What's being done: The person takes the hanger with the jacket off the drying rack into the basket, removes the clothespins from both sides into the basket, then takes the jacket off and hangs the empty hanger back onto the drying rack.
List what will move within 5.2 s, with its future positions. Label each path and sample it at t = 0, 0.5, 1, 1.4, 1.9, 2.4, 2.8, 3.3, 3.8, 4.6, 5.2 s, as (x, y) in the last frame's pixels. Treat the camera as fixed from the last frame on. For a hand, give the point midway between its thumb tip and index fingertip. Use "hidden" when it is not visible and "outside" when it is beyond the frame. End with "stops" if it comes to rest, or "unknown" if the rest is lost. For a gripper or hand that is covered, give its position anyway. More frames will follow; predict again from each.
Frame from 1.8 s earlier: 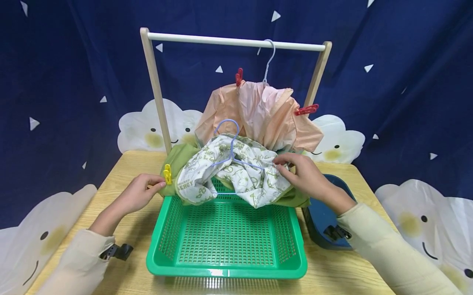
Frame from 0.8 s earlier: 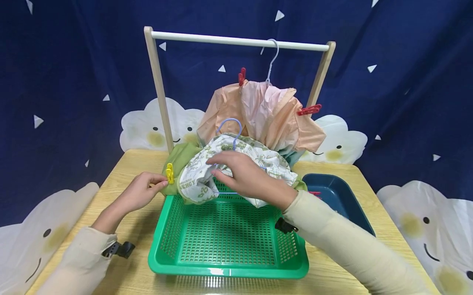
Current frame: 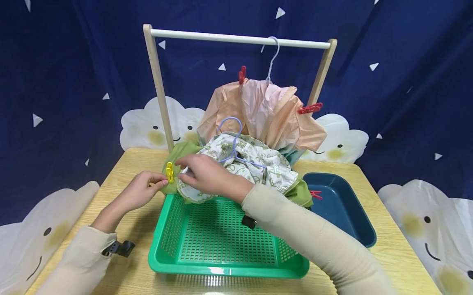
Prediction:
yellow clothespin: (170, 172) (170, 172) (170, 173) (170, 172) (170, 170) (170, 167) (182, 175) (196, 181) (217, 185) (253, 182) (276, 177)
right hand: (179, 169) (175, 164) (172, 167) (173, 171) (173, 167) (171, 164) (183, 173) (197, 181) (218, 182) (255, 178) (281, 174)

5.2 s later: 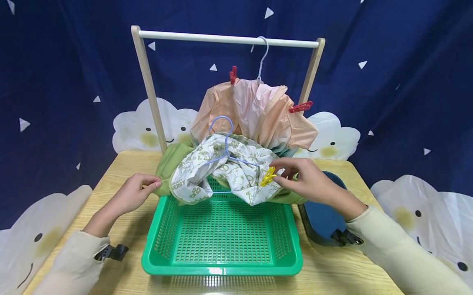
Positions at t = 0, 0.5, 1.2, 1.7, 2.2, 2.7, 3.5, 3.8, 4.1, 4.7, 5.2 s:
yellow clothespin: (268, 176) (283, 172) (305, 168) (311, 169) (314, 175) (310, 188) (312, 196) (310, 198) stops
right hand: (273, 172) (290, 168) (313, 165) (321, 167) (321, 174) (317, 188) (319, 198) (319, 200) (319, 201) (318, 192) (290, 173)

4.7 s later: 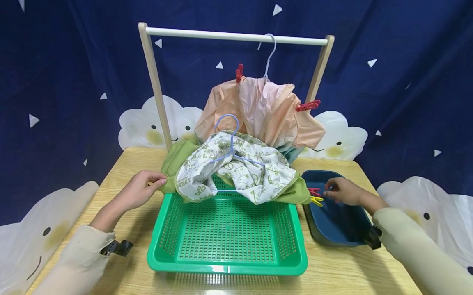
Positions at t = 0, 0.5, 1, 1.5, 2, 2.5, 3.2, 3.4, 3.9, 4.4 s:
light blue wire hanger: (232, 163) (232, 163) (232, 163) (232, 159) (231, 155) (224, 151) (219, 144) (217, 132) (227, 149) (230, 159)
left hand: (169, 181) (172, 179) (181, 175) (182, 172) (177, 165) (173, 161) (166, 160) (166, 159) (173, 161) (175, 165)
right hand: (324, 192) (296, 173) (285, 174) (279, 165) (277, 160) (292, 155) (295, 157) (284, 164) (264, 207) (252, 227)

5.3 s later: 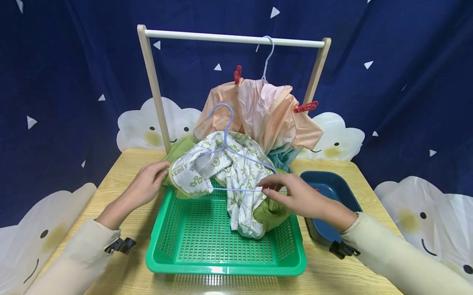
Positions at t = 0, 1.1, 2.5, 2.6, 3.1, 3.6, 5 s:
light blue wire hanger: (226, 166) (229, 170) (244, 161) (248, 162) (262, 159) (263, 147) (247, 152)
green jacket with white patterned lining: (229, 179) (231, 180) (231, 180) (231, 180) (231, 179) (230, 184) (228, 190)
left hand: (174, 171) (188, 173) (161, 164) (159, 164) (162, 160) (195, 187) (219, 227)
right hand: (263, 188) (279, 182) (298, 178) (301, 179) (314, 178) (314, 173) (299, 173)

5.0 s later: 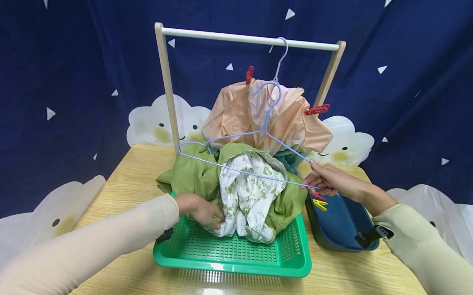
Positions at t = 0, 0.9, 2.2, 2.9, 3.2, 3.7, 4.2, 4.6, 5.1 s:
light blue wire hanger: (256, 152) (255, 146) (248, 133) (245, 123) (245, 121) (238, 105) (227, 92) (217, 93) (215, 102)
left hand: (225, 225) (222, 209) (210, 173) (204, 163) (202, 158) (201, 154) stops
right hand: (308, 176) (305, 169) (298, 158) (293, 150) (292, 147) (285, 134) (269, 123) (259, 121) (252, 127)

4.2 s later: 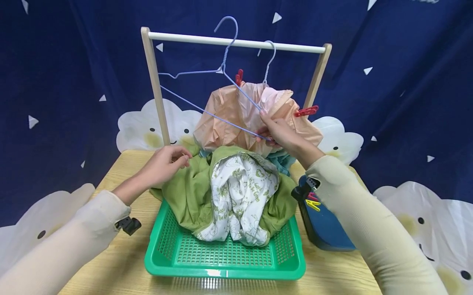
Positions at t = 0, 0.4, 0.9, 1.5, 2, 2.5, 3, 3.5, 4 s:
light blue wire hanger: (217, 95) (208, 96) (206, 105) stops
left hand: (192, 157) (190, 158) (190, 156) (182, 152) (177, 158) (175, 165) (181, 166) (174, 150) (196, 153)
right hand: (260, 125) (249, 123) (243, 129) (258, 146) (278, 166) (284, 175) (282, 176) (283, 164) (267, 172)

